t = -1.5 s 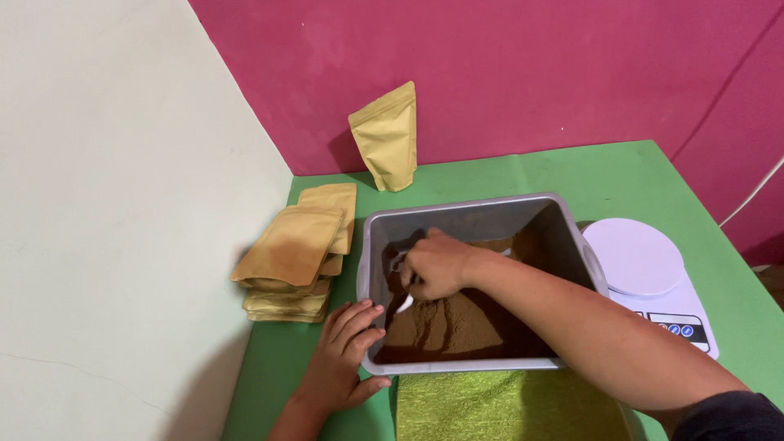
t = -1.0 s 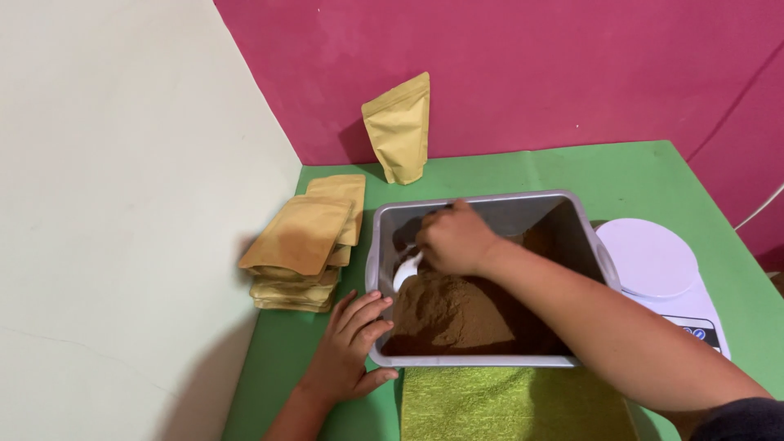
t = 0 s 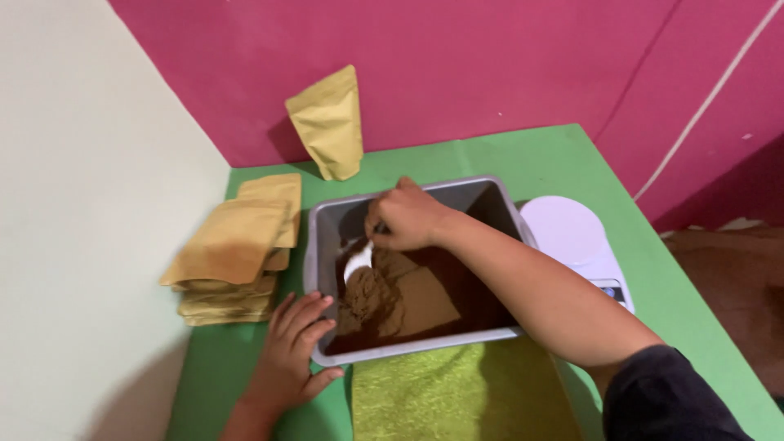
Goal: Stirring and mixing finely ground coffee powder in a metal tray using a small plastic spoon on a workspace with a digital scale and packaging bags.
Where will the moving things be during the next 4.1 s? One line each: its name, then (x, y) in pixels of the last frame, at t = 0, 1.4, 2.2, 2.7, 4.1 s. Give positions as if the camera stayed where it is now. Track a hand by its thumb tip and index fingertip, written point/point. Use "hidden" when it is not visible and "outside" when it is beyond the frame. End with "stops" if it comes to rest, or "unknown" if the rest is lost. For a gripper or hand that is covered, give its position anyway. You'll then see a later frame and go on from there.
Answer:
small white plastic spoon: (365, 252) (372, 295) (397, 229) (475, 225) (465, 222)
right hand: (380, 239)/(375, 244) (374, 283)/(365, 291) (411, 213)/(407, 224) (492, 205)/(489, 211) (485, 208)/(486, 211)

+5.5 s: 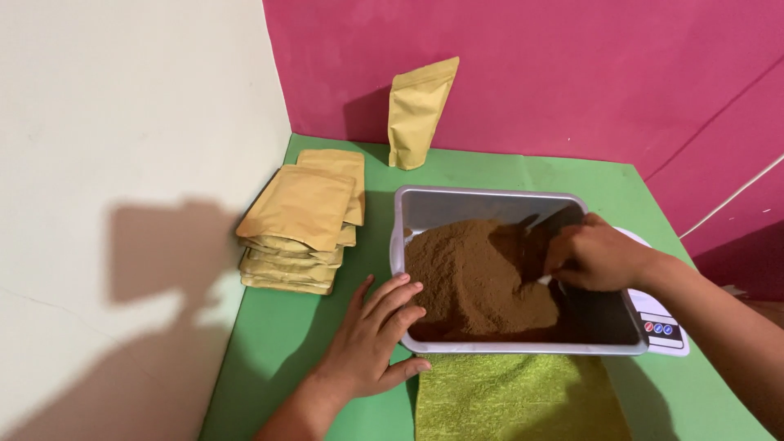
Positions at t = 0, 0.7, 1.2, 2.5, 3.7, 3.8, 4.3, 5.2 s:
small white plastic spoon: (546, 278) (562, 232) (561, 233) (562, 273) (534, 234) (548, 232) (534, 250) (553, 287)
right hand: (560, 271)/(552, 277) (508, 279)/(505, 269) (494, 285)/(493, 281) (583, 247)/(566, 257) (571, 232)/(552, 235) (585, 227)/(574, 229) (553, 242)/(533, 249) (570, 274)/(549, 282)

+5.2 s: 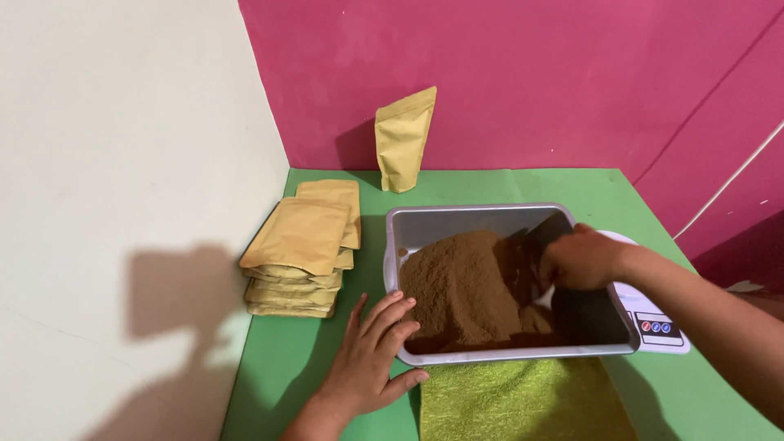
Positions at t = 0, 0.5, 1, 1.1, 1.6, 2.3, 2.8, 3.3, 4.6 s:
small white plastic spoon: (548, 293) (535, 226) (524, 294) (516, 256) (523, 301) (438, 241) (470, 271) (447, 240) (474, 268)
right hand: (562, 278)/(543, 288) (570, 225)/(559, 228) (527, 288)/(519, 294) (529, 251)/(513, 257) (523, 299)/(518, 304) (452, 240)/(445, 236) (475, 272)/(464, 284) (465, 234)/(455, 237) (482, 262)/(479, 262)

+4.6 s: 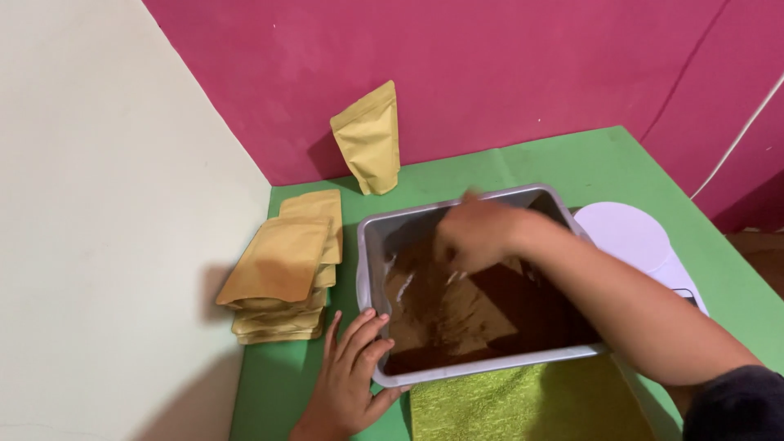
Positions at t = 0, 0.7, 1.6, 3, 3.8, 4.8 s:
small white plastic spoon: (454, 272) (430, 295) (417, 292) (447, 225) (457, 252) (424, 275)
right hand: (461, 265)/(459, 264) (446, 297)/(436, 308) (440, 304)/(432, 312) (458, 215)/(453, 222) (466, 244)/(454, 257) (438, 263)/(428, 269)

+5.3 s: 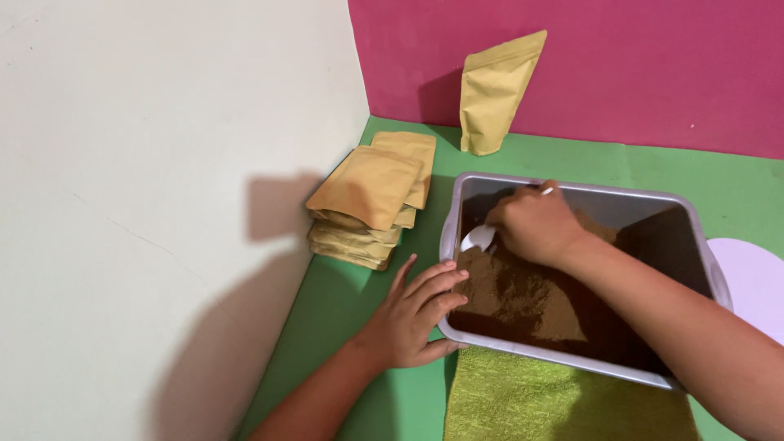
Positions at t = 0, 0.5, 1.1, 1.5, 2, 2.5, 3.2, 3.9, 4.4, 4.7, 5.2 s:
small white plastic spoon: (488, 233) (512, 262) (573, 224) (571, 189) (502, 277) (565, 245) (551, 183) (482, 237) (511, 272) (564, 235) (579, 201)
right hand: (504, 227)/(488, 233) (510, 282)/(496, 284) (586, 224)/(568, 229) (560, 192)/(571, 191) (514, 276)/(493, 289) (560, 259)/(541, 264) (563, 186)/(550, 187) (490, 234)/(479, 240) (503, 284)/(489, 283) (558, 242)/(542, 237) (590, 192)/(575, 190)

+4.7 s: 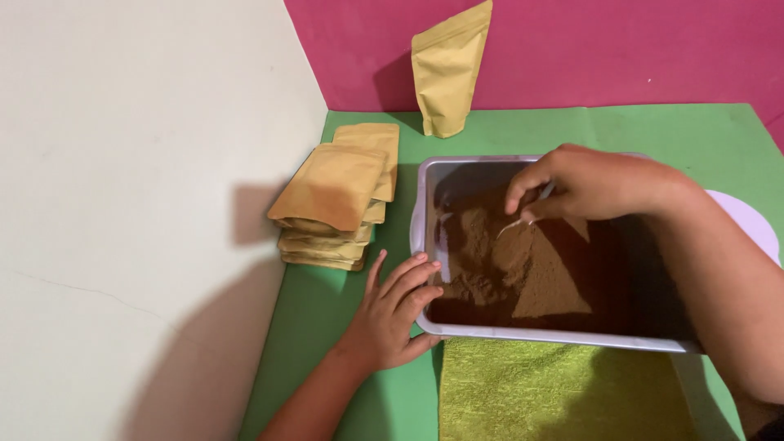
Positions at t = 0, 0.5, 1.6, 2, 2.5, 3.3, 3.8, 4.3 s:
small white plastic spoon: (530, 211) (543, 174) (495, 251) (551, 167) (510, 166) (491, 244) (546, 168) (590, 157)
right hand: (525, 219)/(509, 216) (552, 164)/(538, 163) (495, 258)/(483, 263) (552, 171)/(545, 173) (527, 162)/(508, 164) (486, 263)/(472, 262) (543, 170)/(539, 170) (607, 149)/(586, 156)

